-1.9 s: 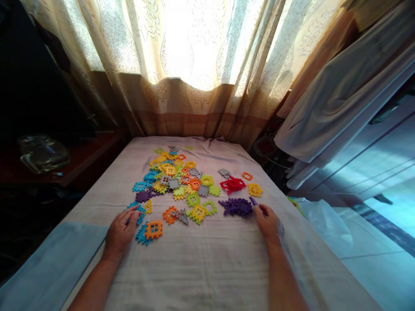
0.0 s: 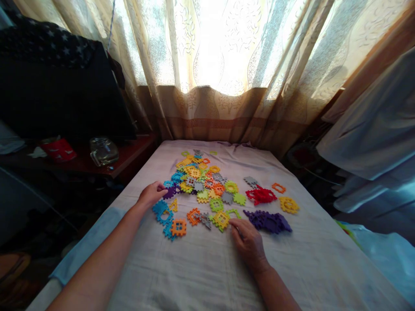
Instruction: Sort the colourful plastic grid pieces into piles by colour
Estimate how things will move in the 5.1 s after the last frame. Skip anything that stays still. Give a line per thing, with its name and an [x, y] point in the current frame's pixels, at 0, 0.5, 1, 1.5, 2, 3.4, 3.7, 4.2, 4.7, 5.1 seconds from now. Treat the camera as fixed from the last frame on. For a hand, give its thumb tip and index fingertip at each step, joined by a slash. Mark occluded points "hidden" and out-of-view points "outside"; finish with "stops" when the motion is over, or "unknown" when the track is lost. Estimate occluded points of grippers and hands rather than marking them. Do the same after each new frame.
purple square piece: [170, 193] [190, 199] [230, 217] [270, 221] hidden hidden hidden hidden hidden hidden
purple grid piece: [176, 189] [176, 189] [176, 189] [176, 189] [188, 223] [280, 223] [276, 222] hidden hidden hidden
left hand: [167, 191]/[165, 191] [189, 197]/[183, 197] [218, 217]/[215, 216] [182, 213]/[182, 207] [186, 225]/[185, 212] [205, 226]/[208, 214] [203, 223]/[206, 212] [207, 198]/[206, 187] [178, 198]/[174, 192] [208, 205]/[204, 193]
right hand: [235, 227]/[228, 223] [232, 225]/[227, 219] [237, 218]/[233, 214] [270, 222]/[265, 217] [249, 224]/[241, 220] [292, 232]/[281, 226] [288, 232]/[277, 223] [292, 228]/[283, 222] [283, 223]/[275, 218] [255, 221]/[247, 219]

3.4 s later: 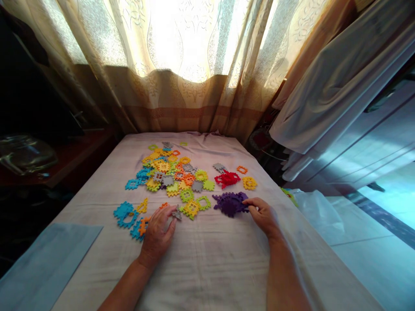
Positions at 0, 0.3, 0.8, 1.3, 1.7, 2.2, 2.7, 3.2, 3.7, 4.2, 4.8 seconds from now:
purple square piece: hidden hidden hidden [155, 183] [155, 183] [155, 183] [155, 181] [155, 182] [157, 184] [181, 181] [243, 194]
left hand: [173, 220]/[176, 208] [171, 217]/[174, 206] [177, 192]/[175, 180] [144, 198]/[140, 192] [178, 198]/[174, 187] [151, 194]/[152, 185] stops
right hand: [250, 206]/[242, 204] [247, 207]/[239, 201] [250, 203]/[244, 200] [242, 201]/[236, 198] [219, 205]/[212, 204] [172, 193]/[168, 193] [158, 190]/[162, 182] [160, 186]/[164, 185] [159, 193]/[163, 185] [184, 188]/[185, 178] [241, 198]/[245, 192]

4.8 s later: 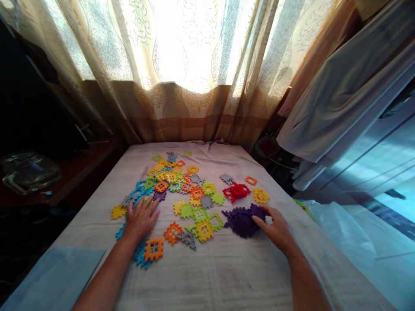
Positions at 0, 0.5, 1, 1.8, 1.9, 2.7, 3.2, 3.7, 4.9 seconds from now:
purple square piece: [160, 196] [160, 196] [160, 196] [215, 194] [236, 195] hidden hidden hidden hidden
yellow window grid piece: [204, 231] [204, 231] [204, 231] [204, 231] [204, 231] [204, 231] [200, 230] [249, 186] [260, 196]
left hand: [155, 210]/[158, 200] [158, 212]/[162, 203] [156, 211]/[160, 206] [157, 211]/[158, 207] [157, 211]/[158, 207] [159, 211]/[160, 208] [166, 232]/[168, 220] [163, 238]/[167, 225] [221, 209]/[222, 197]
right hand: [254, 215]/[257, 207] [248, 207]/[246, 202] [167, 205]/[171, 201] [216, 199]/[216, 194] [236, 201]/[237, 197] [252, 210]/[247, 204] [207, 235]/[202, 233] [253, 187]/[249, 183] [229, 185]/[233, 184]

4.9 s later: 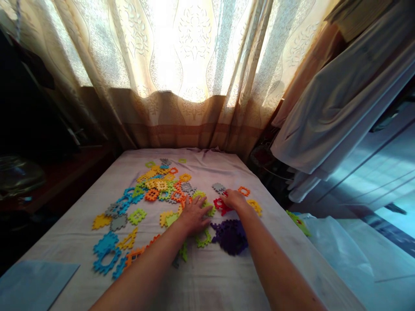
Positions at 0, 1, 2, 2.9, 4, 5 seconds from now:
bunch of red grid pieces: [222, 205] [205, 206] stops
green square frame piece: [203, 237] [203, 237] [203, 237] [191, 234] hidden hidden
left hand: [210, 220]/[212, 207] [183, 209]/[187, 203] [186, 202]/[191, 199] [161, 261]/[163, 233] [103, 240]/[106, 229] [112, 230]/[117, 220]
right hand: [221, 195]/[225, 194] [202, 205]/[207, 201] [212, 215]/[215, 203] [194, 239]/[190, 232] [176, 233]/[171, 226] [161, 213]/[163, 206]

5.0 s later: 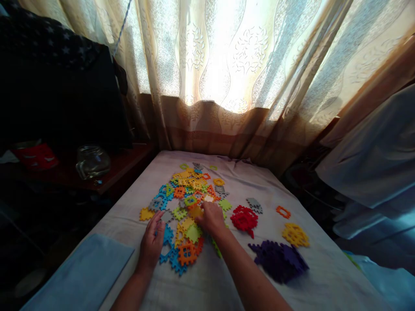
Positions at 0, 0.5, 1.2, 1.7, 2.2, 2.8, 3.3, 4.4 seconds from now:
yellow square piece: [196, 211] [238, 215] [288, 226] [292, 227] hidden hidden hidden hidden
yellow square piece: [187, 226] [187, 226] [187, 226] [187, 226] [187, 226] [185, 229] [200, 216] [293, 228]
right hand: [199, 216]/[201, 209] [245, 212]/[243, 212] [293, 224]/[290, 224] [258, 210]/[254, 210] [190, 228]/[188, 224] [189, 234]/[191, 225] [201, 224]/[201, 213] [258, 220]/[255, 217]

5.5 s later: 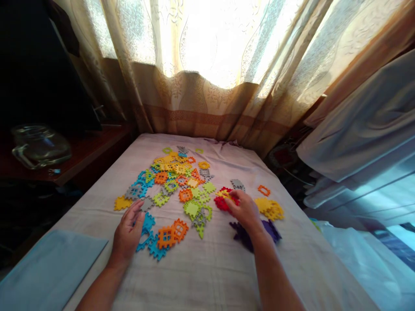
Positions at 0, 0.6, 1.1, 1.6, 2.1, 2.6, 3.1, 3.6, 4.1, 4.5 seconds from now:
yellow triangle piece: [224, 194] [268, 207] hidden hidden hidden hidden hidden hidden hidden hidden
yellow square piece: [123, 203] [123, 203] [123, 203] [157, 212] [157, 213] [161, 202] [261, 201] [265, 204] hidden hidden
left hand: [144, 213]/[144, 203] [146, 213]/[145, 203] [136, 206]/[126, 198] [153, 215]/[155, 205] [148, 213]/[153, 203] [151, 211]/[152, 202] [155, 212]/[155, 202] [156, 213]/[155, 203] [142, 195]/[142, 190] [140, 194]/[140, 190]
right hand: [228, 199]/[228, 197] [273, 200]/[273, 202] [246, 192]/[245, 193] [218, 199]/[216, 198] [164, 217]/[162, 217] [168, 205]/[168, 207] [269, 194]/[264, 193] [276, 198]/[272, 196] [204, 181]/[200, 180] [184, 175]/[182, 166]

